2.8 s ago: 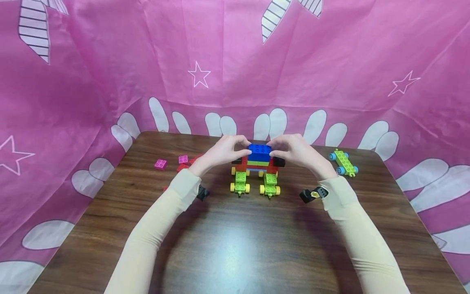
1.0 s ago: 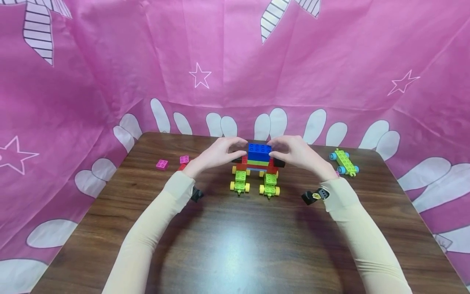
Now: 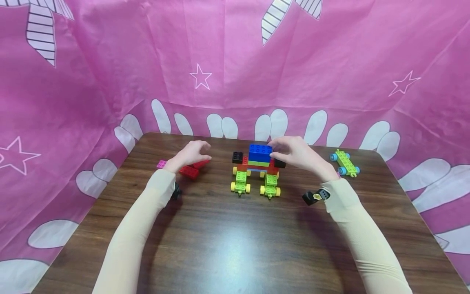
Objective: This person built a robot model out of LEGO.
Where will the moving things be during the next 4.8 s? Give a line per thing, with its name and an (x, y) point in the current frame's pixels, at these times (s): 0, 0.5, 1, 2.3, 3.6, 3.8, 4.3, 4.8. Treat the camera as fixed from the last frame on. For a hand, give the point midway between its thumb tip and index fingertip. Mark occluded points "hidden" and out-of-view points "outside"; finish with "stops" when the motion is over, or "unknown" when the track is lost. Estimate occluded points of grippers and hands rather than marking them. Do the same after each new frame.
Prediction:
red 2x4 brick: (201, 164) (202, 162) (207, 162) (219, 144) (248, 139) (250, 140) stops
left hand: (214, 153) (209, 159) (213, 161) (224, 142) (255, 139) (256, 141) stops

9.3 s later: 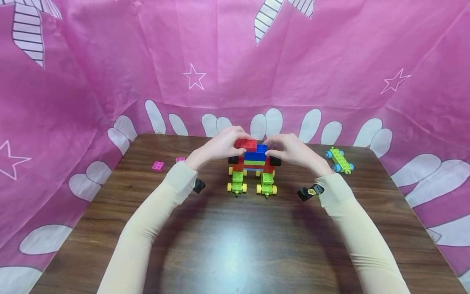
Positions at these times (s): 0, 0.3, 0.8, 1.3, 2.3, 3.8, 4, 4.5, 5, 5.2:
left hand: (255, 146) (256, 145) (257, 144) (255, 143) (241, 144) (241, 144) unknown
right hand: (269, 151) (269, 151) (269, 151) (269, 151) (273, 151) (310, 157) (311, 159) (310, 164) stops

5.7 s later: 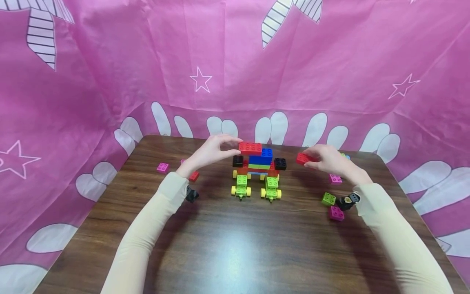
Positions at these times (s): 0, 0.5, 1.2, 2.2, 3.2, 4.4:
red 2x4 brick: (305, 159) (298, 152) (286, 148) (274, 149) stops
right hand: (310, 161) (303, 153) (290, 149) (276, 152) (273, 151) (271, 150)

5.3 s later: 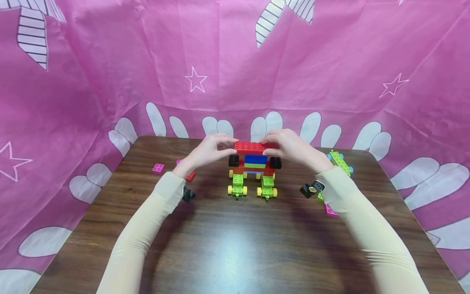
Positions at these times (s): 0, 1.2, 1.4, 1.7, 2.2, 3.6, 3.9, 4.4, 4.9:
red 2x4 brick: (189, 176) (189, 176) (189, 176) (189, 176) (189, 176) (197, 178) (197, 178) (201, 175) (206, 165)
left hand: (242, 147) (241, 147) (241, 147) (236, 147) (204, 162) (198, 178) (196, 179) (201, 176) (206, 166)
right hand: (266, 151) (277, 148) (279, 148) stops

